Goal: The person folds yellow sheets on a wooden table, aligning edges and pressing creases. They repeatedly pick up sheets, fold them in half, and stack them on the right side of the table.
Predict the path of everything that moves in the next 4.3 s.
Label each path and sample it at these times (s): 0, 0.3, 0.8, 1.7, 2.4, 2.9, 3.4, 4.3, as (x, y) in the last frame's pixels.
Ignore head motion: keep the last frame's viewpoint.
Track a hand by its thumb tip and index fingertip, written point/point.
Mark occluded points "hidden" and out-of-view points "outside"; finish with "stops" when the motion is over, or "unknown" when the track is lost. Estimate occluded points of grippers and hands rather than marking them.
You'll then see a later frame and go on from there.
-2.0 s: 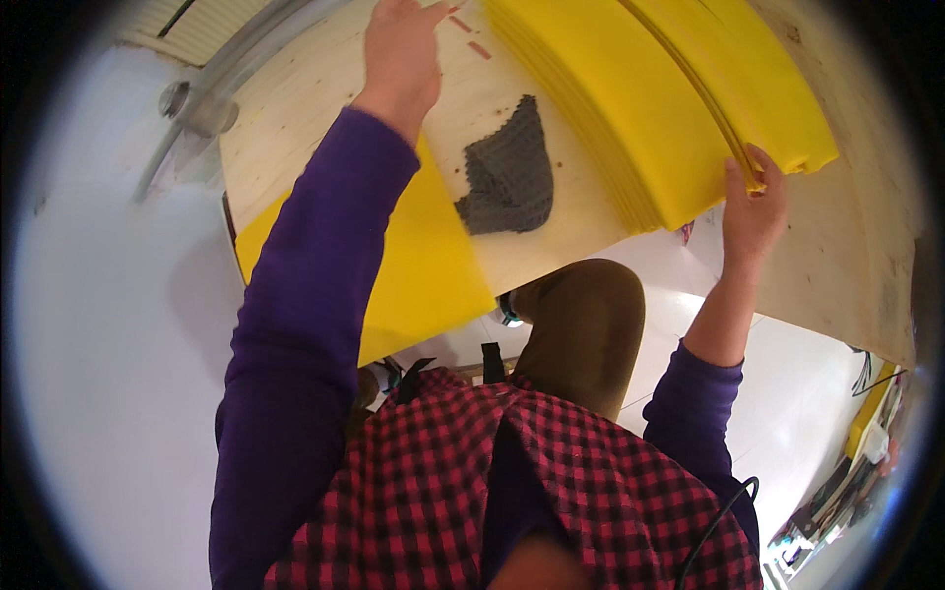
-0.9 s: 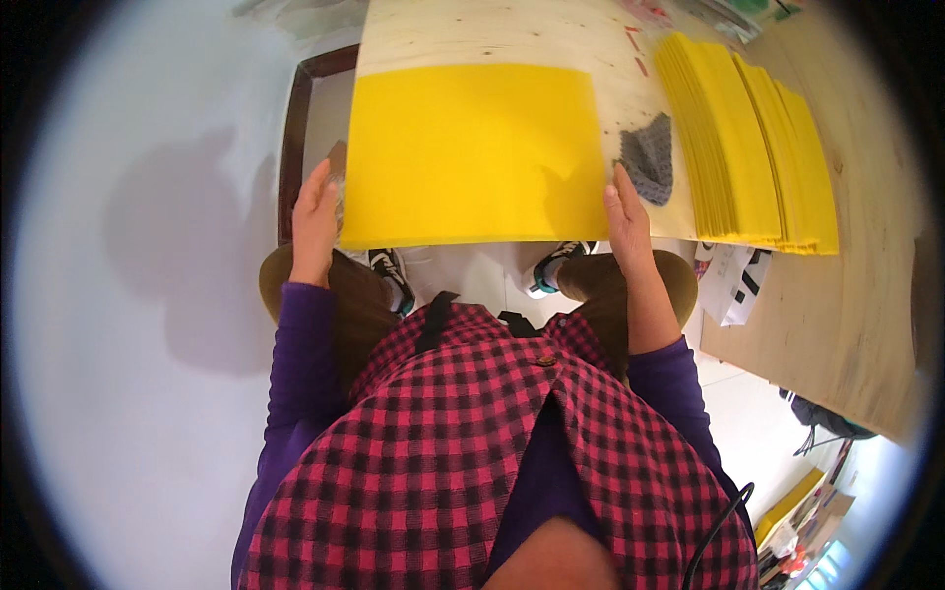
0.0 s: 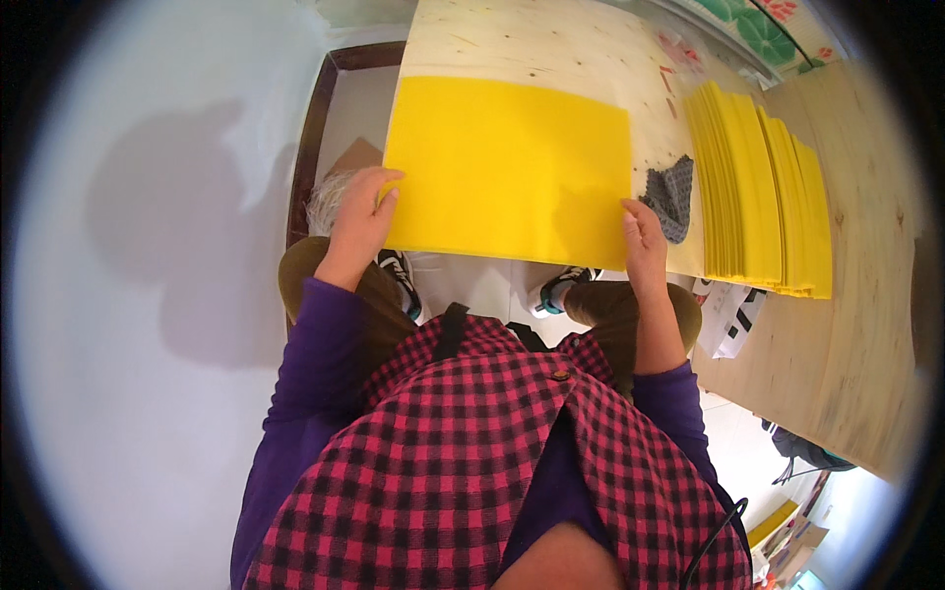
left hand: (392, 193)/(396, 173) (412, 160)/(415, 151) (419, 156)/(427, 144) (408, 179)/(417, 167) (405, 171)/(409, 160) unknown
right hand: (625, 216)/(626, 201) (601, 187)/(602, 179) (597, 184)/(599, 173) (607, 203)/(607, 191) (610, 181)/(610, 167) (610, 175)/(610, 162) (606, 178)/(608, 166) (622, 220)/(622, 210)

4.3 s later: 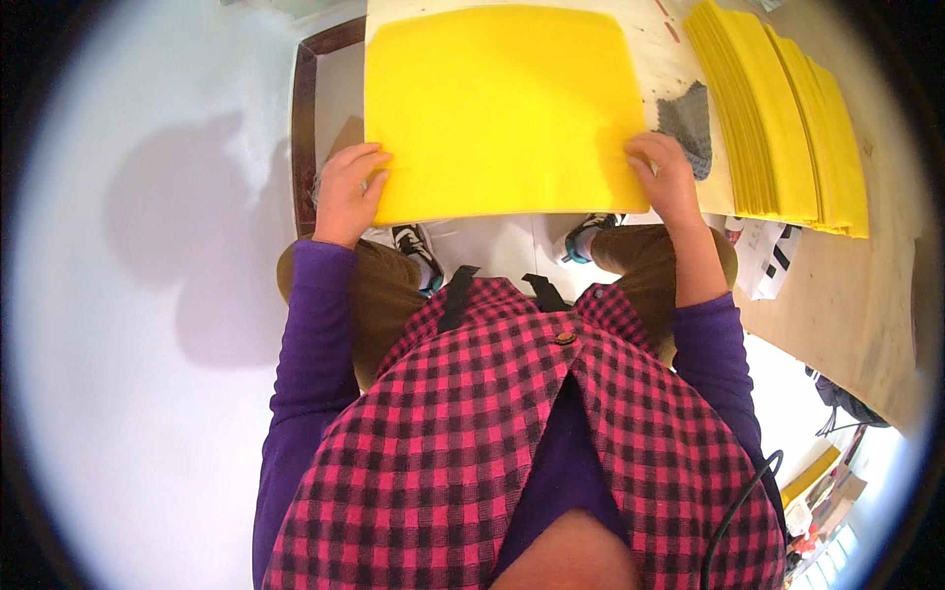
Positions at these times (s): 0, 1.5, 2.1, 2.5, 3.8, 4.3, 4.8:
grey knitted cloth: (687, 127) (687, 127) (690, 99) (684, 77) stops
left hand: (380, 173)/(383, 157) (366, 167)/(370, 145) (471, 153)/(484, 128) (546, 155)/(563, 134) (590, 186)/(601, 141) (596, 186)/(601, 143) (599, 179)/(601, 142)
right hand: (635, 159)/(634, 148) (678, 152)/(658, 133) (683, 112)/(698, 98) (685, 109)/(699, 98) (628, 215)/(638, 187) (627, 208)/(639, 181) (619, 187)/(636, 157)

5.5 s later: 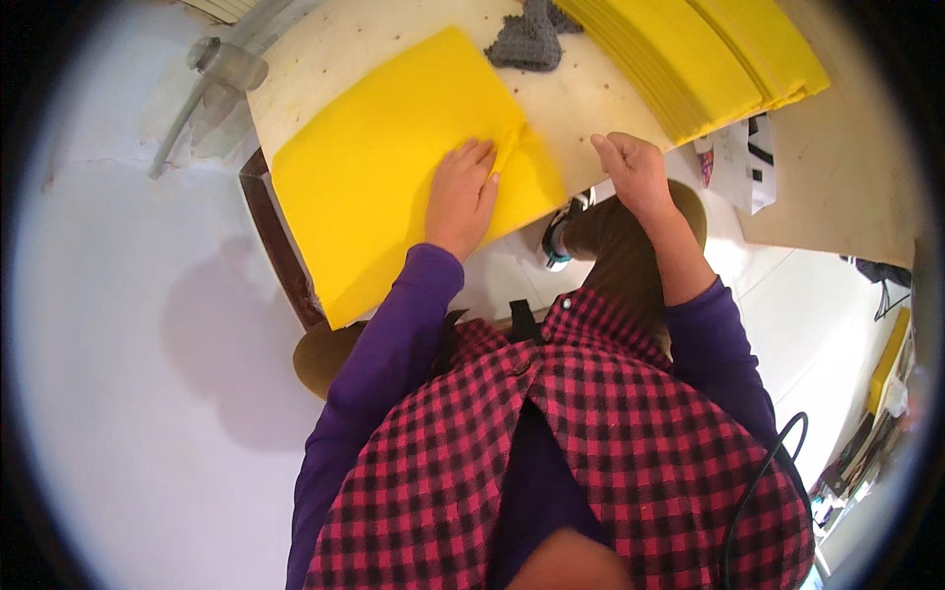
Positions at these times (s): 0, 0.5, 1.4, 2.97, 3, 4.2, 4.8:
grey knitted cloth: (529, 40) (526, 32) (552, 75) stops
right hand: (592, 140)/(604, 158) (530, 57)/(529, 50) (559, 182)/(555, 164) (544, 158)/(544, 158) stops

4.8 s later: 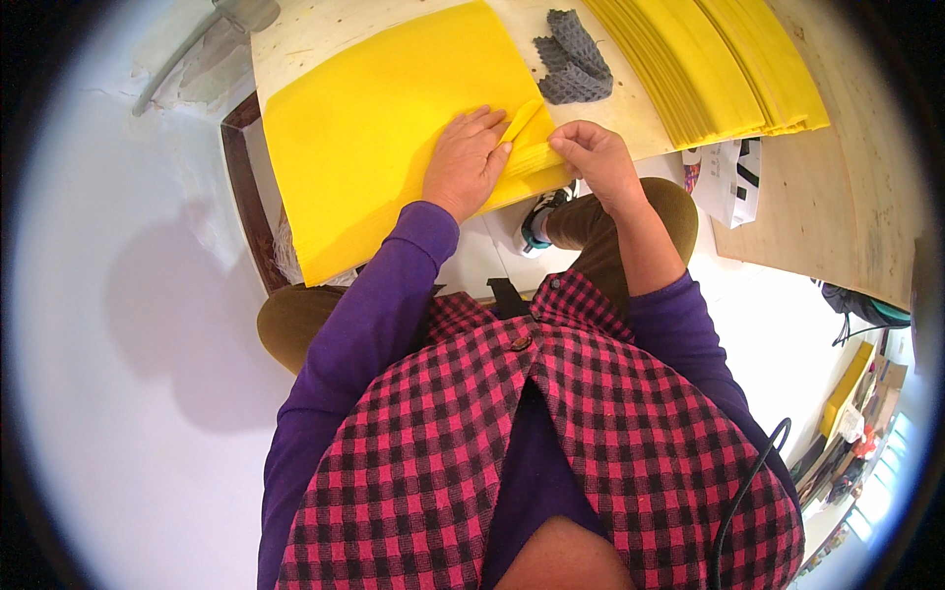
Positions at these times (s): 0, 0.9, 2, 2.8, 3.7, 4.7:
left hand: (506, 145)/(503, 121) (516, 150)/(513, 125) (525, 161)/(516, 126) (524, 175)/(508, 118) (498, 147)/(496, 120) (497, 147)/(493, 120)
right hand: (551, 138)/(550, 140) (552, 139)/(552, 141) (556, 147)/(552, 145) (541, 125)/(535, 115) (575, 87)/(582, 75) (567, 94)/(565, 86)

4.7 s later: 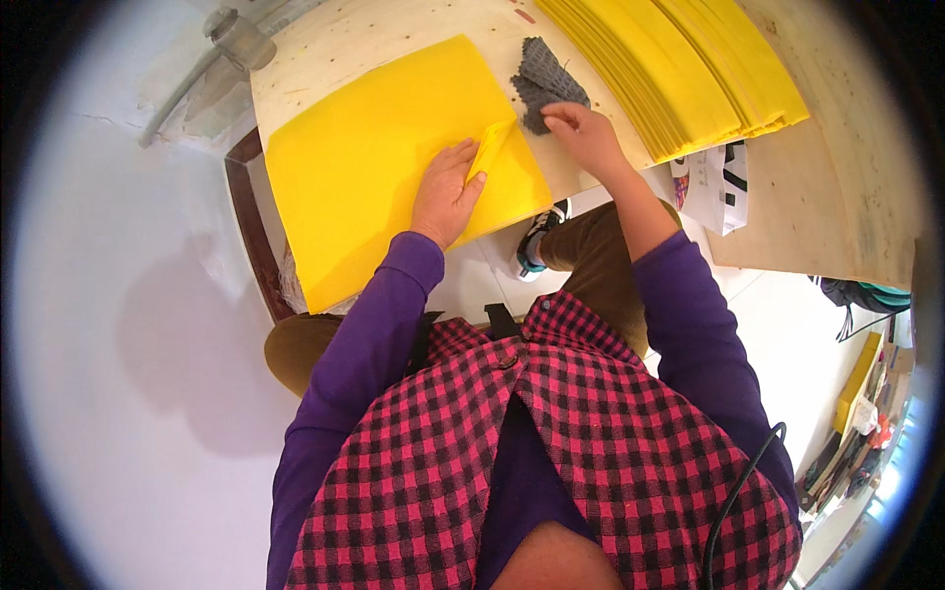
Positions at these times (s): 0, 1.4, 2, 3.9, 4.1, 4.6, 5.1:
right hand: (547, 120)/(546, 112) (534, 181)/(535, 175) (522, 164)/(522, 161) (527, 139)/(515, 148) (528, 141)/(517, 149) (536, 129)/(516, 142) (526, 157)/(516, 126)

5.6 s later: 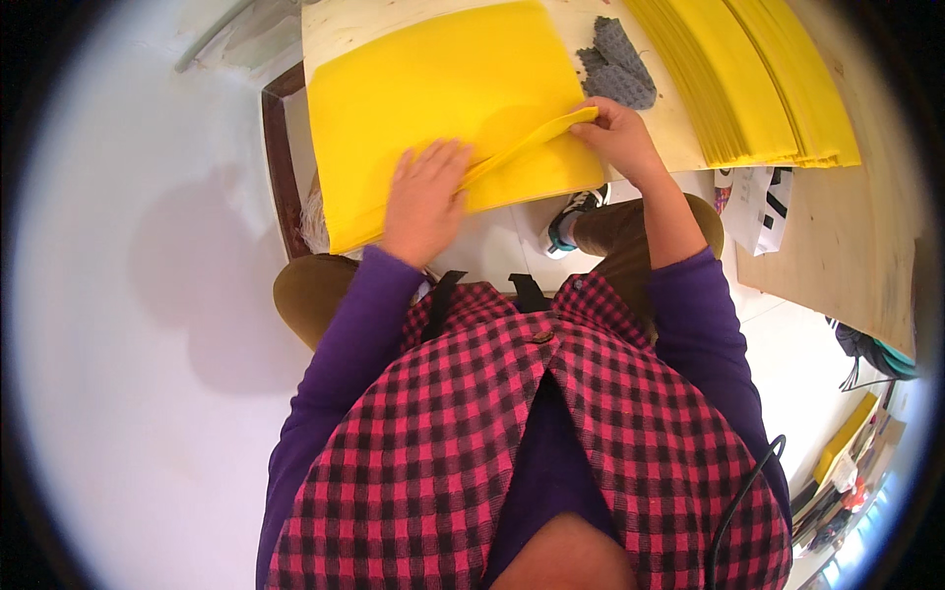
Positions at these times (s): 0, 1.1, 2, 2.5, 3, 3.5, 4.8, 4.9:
yellow sheets: (443, 111) (428, 127) (425, 112) (422, 111) (423, 108) (426, 109) (430, 93) (432, 94)
left hand: (454, 194)/(466, 147) (336, 215)/(312, 182) (318, 207)/(315, 197) (308, 182)/(310, 172) (304, 168)/(309, 161) (315, 174)/(301, 158) (324, 169)/(309, 148) (325, 170)/(310, 149)
right hand: (573, 127)/(568, 116) (593, 147)/(583, 113) (594, 121)/(590, 120) (588, 103)/(586, 108) (578, 89)/(587, 102) (573, 90)/(583, 94) (374, 182)/(375, 129) (370, 181)/(373, 127)

